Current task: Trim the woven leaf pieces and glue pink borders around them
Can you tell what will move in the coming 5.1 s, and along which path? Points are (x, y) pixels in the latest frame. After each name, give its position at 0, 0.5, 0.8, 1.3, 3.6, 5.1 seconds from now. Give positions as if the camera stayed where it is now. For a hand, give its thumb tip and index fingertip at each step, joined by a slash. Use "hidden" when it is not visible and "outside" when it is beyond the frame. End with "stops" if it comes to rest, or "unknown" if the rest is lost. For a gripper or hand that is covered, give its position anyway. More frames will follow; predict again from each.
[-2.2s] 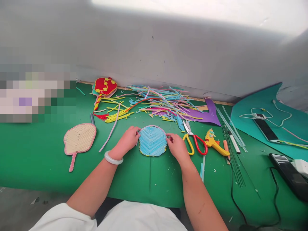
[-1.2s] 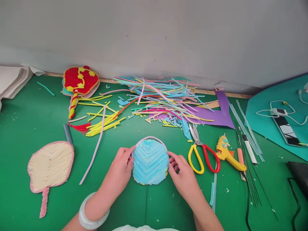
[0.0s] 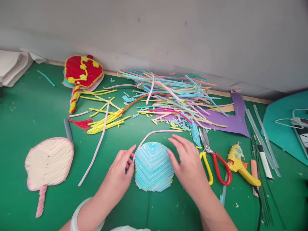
blue and yellow woven leaf: (154, 167) (154, 167) (154, 167) (154, 167) (153, 213) (164, 216)
pale pink pipe cleaner: (154, 132) (151, 136) (151, 138) (148, 134) hidden (115, 222)
scissors with red and yellow handles: (210, 156) (210, 156) (210, 156) (210, 156) (258, 214) outside
left hand: (132, 161)/(137, 147) (131, 160)/(137, 146) (130, 160)/(136, 144) (126, 158)/(132, 144) outside/(153, 219) outside/(155, 201)
right hand: (171, 149)/(169, 140) (155, 135)/(153, 136) (156, 136)/(155, 138) (156, 154)/(152, 145) (236, 210)/(230, 185) outside/(217, 216)

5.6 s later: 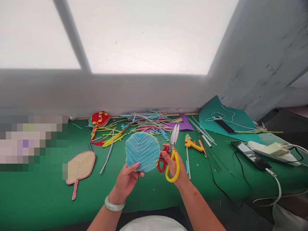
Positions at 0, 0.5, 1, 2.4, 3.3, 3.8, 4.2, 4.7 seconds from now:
blue and yellow woven leaf: (142, 152) (140, 151) (138, 152) (136, 150) (135, 151) (135, 151) (137, 146) (145, 139)
scissors with red and yellow handles: (171, 153) (171, 154) (169, 155) (170, 153) (162, 158) (162, 158) (162, 157) (160, 139)
left hand: (141, 163)/(139, 151) (139, 161)/(137, 151) (139, 165)/(140, 155) (141, 163)/(140, 152) (141, 164)/(141, 154) (142, 165)/(141, 153) (144, 159)/(143, 147) (148, 154)/(149, 145)
right hand: (162, 151)/(163, 146) (162, 151)/(164, 148) (167, 152)/(162, 149) (169, 149)/(166, 149) (158, 155)/(157, 153) (158, 155)/(157, 153) (159, 153)/(158, 151) (155, 139)/(154, 135)

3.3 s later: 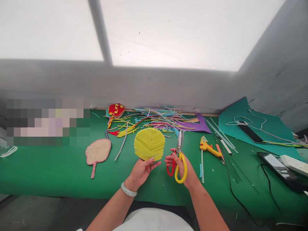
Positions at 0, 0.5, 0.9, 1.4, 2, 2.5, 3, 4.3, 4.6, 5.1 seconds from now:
blue and yellow woven leaf: (149, 145) (149, 145) (151, 140) (159, 135) (164, 136) (162, 133) (156, 128) (166, 134) stops
scissors with red and yellow handles: (178, 156) (178, 156) (177, 155) (179, 135) (187, 134) (188, 134) (175, 145) (187, 141) stops
left hand: (155, 158)/(154, 149) (155, 159)/(154, 147) (157, 153)/(157, 142) (162, 150)/(162, 141) (165, 152)/(163, 148) (163, 150)/(160, 147) (161, 145)/(157, 143) (166, 150)/(163, 147) (164, 150)/(162, 148) (166, 151)/(163, 151)
right hand: (173, 152)/(171, 150) (173, 152)/(171, 150) (173, 150)/(171, 149) (170, 136)/(168, 132) (173, 135)/(175, 130) (178, 133)/(176, 132) (172, 151)/(171, 144) (170, 136)/(167, 132) stops

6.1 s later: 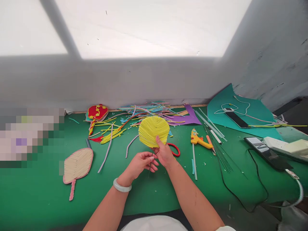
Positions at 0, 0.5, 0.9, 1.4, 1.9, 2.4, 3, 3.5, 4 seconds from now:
blue and yellow woven leaf: (154, 132) (156, 132) (156, 131) (152, 130) (147, 125) (134, 133) (130, 133) stops
left hand: (157, 157)/(156, 159) (154, 155)/(153, 158) (154, 154)/(153, 157) (155, 154)/(152, 156) (151, 150)/(148, 150) (131, 139)/(132, 137) (128, 138)/(128, 136) stops
right hand: (155, 137)/(153, 131) (155, 136)/(155, 131) (155, 136)/(154, 131) (158, 136)/(150, 133) (146, 144)/(144, 145) (141, 150)/(141, 152) (138, 153)/(136, 154) stops

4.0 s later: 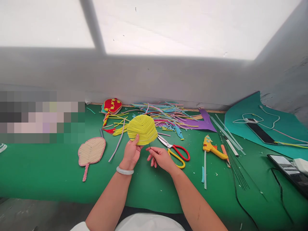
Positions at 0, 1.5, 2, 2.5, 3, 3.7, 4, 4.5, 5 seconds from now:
blue and yellow woven leaf: (142, 130) (147, 133) (147, 133) (147, 132) (150, 129) (150, 130) (148, 130) (151, 152) (151, 154)
scissors with red and yellow handles: (173, 149) (173, 149) (173, 149) (173, 149) (173, 149) (173, 149) (173, 149) (171, 148) (181, 149)
left hand: (140, 134)/(140, 132) (143, 136)/(144, 134) (144, 137)/(144, 134) (143, 136)/(143, 134) (149, 139)/(150, 135) (151, 141)/(152, 138) (150, 140)/(150, 135) (152, 158)/(153, 156) (142, 170)/(141, 166)
right hand: (147, 150)/(145, 151) (147, 157)/(152, 158) (146, 158)/(153, 158) (150, 149)/(149, 151) (150, 151)/(149, 150) (149, 151)/(146, 152) (151, 146)/(149, 152) (176, 155)/(176, 149) (185, 151)/(185, 149)

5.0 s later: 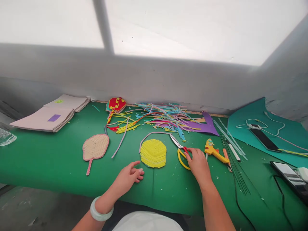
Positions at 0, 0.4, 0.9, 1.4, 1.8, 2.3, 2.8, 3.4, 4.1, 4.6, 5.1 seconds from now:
scissors with red and yellow handles: (182, 150) (191, 153) stops
left hand: (144, 168)/(143, 164) (145, 141)/(143, 138) (141, 140)/(140, 142) (142, 140)/(142, 142) (142, 139)/(143, 141) (143, 138)/(143, 141) stops
right hand: (186, 153)/(187, 150) (170, 141)/(168, 140) (172, 134)/(170, 134) (165, 142)/(164, 141) (166, 139)/(165, 140) (167, 142)/(167, 145) (167, 144)/(167, 147) (168, 147)/(166, 146) (168, 147)/(165, 144) (169, 147)/(165, 145) (166, 142)/(168, 137)

